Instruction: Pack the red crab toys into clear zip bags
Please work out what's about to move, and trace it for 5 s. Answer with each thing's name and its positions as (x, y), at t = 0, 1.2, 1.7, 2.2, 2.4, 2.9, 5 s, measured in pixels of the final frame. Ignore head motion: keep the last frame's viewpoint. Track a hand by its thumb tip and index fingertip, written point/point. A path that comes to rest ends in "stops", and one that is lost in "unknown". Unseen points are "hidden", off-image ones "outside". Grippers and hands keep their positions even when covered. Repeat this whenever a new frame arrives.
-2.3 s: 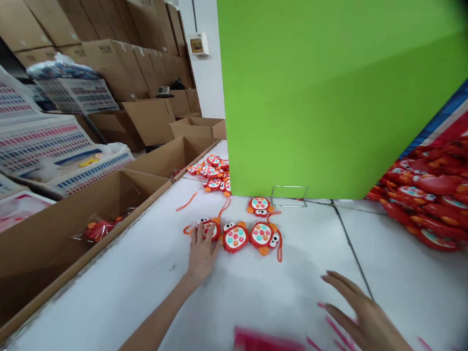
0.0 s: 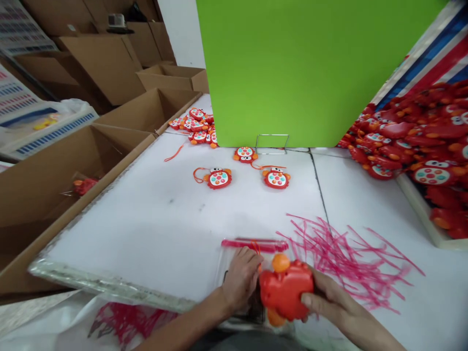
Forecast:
red crab toy: (287, 290) (269, 256) (261, 291) (265, 288) (263, 283) (263, 282) hidden
red crab toy: (276, 178) (276, 178) (276, 178) (276, 178) (276, 178) (276, 178) (285, 248)
clear zip bag: (249, 283) (254, 289) (255, 289) (261, 285) (259, 282) (260, 278) hidden
left hand: (263, 266)/(266, 268) (246, 241)/(249, 250) (248, 253)/(255, 255) (246, 254)/(253, 259) (242, 250)/(246, 256) (245, 248)/(245, 251) (259, 268)/(261, 268)
right hand: (301, 292)/(288, 266) (284, 253)/(275, 235) (258, 252)/(253, 256) (288, 241)/(285, 244) (359, 253)/(358, 256) (349, 246)/(344, 238) (293, 247)/(288, 232)

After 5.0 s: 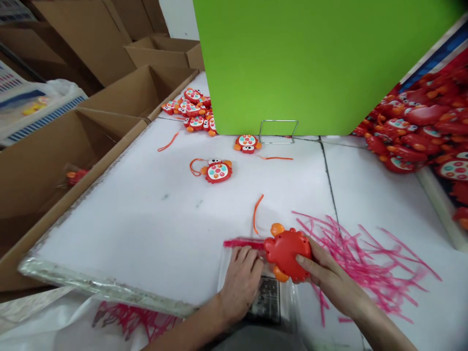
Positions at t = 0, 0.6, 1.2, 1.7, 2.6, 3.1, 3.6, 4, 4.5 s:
red crab toy: (290, 253) (286, 249) (270, 252) (265, 298) (265, 286) (266, 287) (266, 285) (259, 290) outside
clear zip bag: (260, 289) (259, 294) (253, 299) (262, 297) (262, 288) (263, 287) (263, 286) (257, 289) outside
left hand: (260, 271)/(262, 271) (264, 271)/(264, 274) (238, 250)/(244, 253) (248, 252)/(252, 258) (244, 252)/(247, 259) (248, 254)/(248, 258) (244, 253)/(245, 255) (233, 262)/(230, 271) (61, 234)/(34, 219)
right hand: (299, 254)/(294, 235) (300, 257)/(292, 238) (286, 264)/(284, 236) (272, 264)/(266, 268) (351, 252)/(351, 256) (374, 258)/(373, 239) (289, 262)/(290, 265) (292, 271)/(284, 280) (237, 193)/(224, 173)

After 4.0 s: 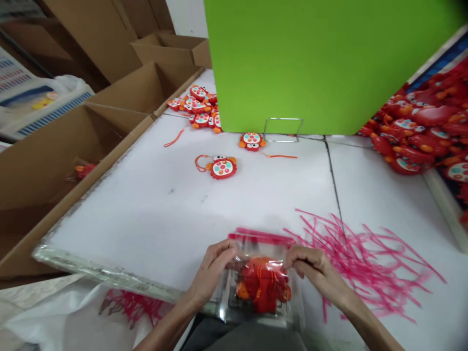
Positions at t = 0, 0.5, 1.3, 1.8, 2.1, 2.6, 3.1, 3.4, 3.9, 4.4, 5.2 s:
red crab toy: (263, 283) (24, 153) (82, 171) stops
red crab toy: (222, 168) (222, 168) (284, 230) (293, 250) (296, 257) (287, 252) (272, 251) (272, 252) (264, 297) (264, 298) (267, 293)
clear zip bag: (260, 282) (21, 155) (80, 171) stops
clear zip bag: hidden (258, 279) (258, 279) (258, 279) (258, 279) (262, 285) (264, 295) (261, 294) (260, 297) (260, 295) (264, 289)
left hand: (237, 255)/(234, 263) (80, 219)/(56, 204) (260, 260)/(265, 251) (256, 261)/(263, 252) (258, 262)/(264, 264) (265, 266)/(268, 265) (263, 268)/(259, 275) (244, 246)/(251, 248) (252, 246)/(255, 255) (250, 257)/(259, 266) (249, 255)/(251, 259)
right hand: (296, 265)/(287, 274) (241, 189)/(230, 169) (289, 232)/(286, 217) (303, 250)/(300, 235) (309, 252)/(303, 239) (302, 262)/(293, 239) (284, 257)/(281, 236) (288, 259)/(284, 236) (267, 274)/(261, 274) (255, 254)/(250, 258) (374, 267)/(365, 254)

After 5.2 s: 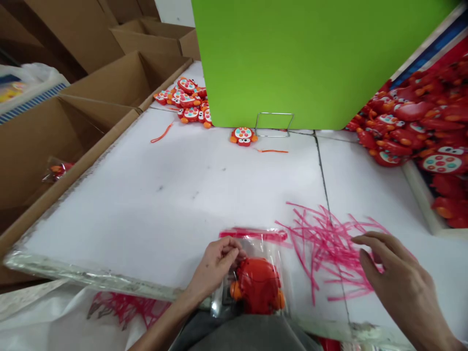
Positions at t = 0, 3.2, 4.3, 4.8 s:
red crab toy: (244, 136) (256, 171) (285, 216) (292, 263)
clear zip bag: hidden (259, 256) (254, 280) (256, 279)
left hand: (240, 249)/(243, 253) (238, 233)/(239, 223) (252, 265)/(260, 255) (249, 258)/(258, 245)
right hand: (357, 253)/(349, 241) (261, 186)/(260, 174) (296, 220)/(290, 211) (304, 260)/(304, 242)

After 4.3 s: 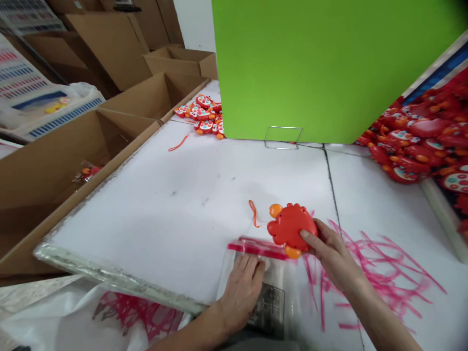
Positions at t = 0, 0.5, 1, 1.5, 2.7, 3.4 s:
red crab toy: (294, 227) (300, 278) (275, 251) (274, 259) (259, 306) (256, 308)
clear zip bag: (260, 292) (262, 291) (262, 293) (259, 297) (258, 301) (255, 303)
left hand: (258, 277)/(266, 267) (255, 269)/(265, 256) (266, 276)/(267, 278) (240, 254)/(243, 258) (249, 264)/(259, 270) (246, 263)/(254, 267)
right hand: (305, 232)/(299, 222) (313, 275)/(313, 257) (290, 267)/(288, 239) (291, 275)/(289, 245) (264, 254)/(260, 258) (251, 252)/(250, 257)

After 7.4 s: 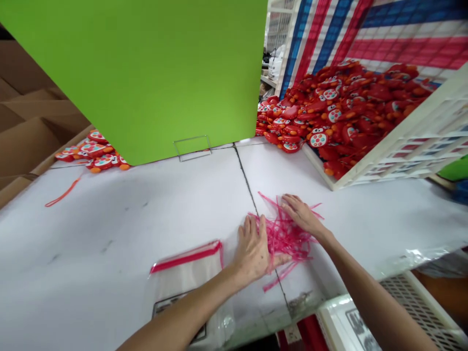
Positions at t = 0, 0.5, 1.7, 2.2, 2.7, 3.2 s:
bunch of pink plastic strips: (285, 237) (287, 246) (278, 229) (265, 212) (271, 218) (256, 221)
left hand: (289, 261)/(262, 217) (281, 261)/(279, 221) (270, 227)/(274, 228) (263, 214)/(267, 220) (274, 235)/(272, 230) (255, 202)/(253, 208)
right hand: (283, 206)/(279, 199) (286, 238)/(281, 216) (271, 229)/(273, 233) (259, 200)/(264, 206) (265, 199)/(270, 200) (247, 210)/(244, 219)

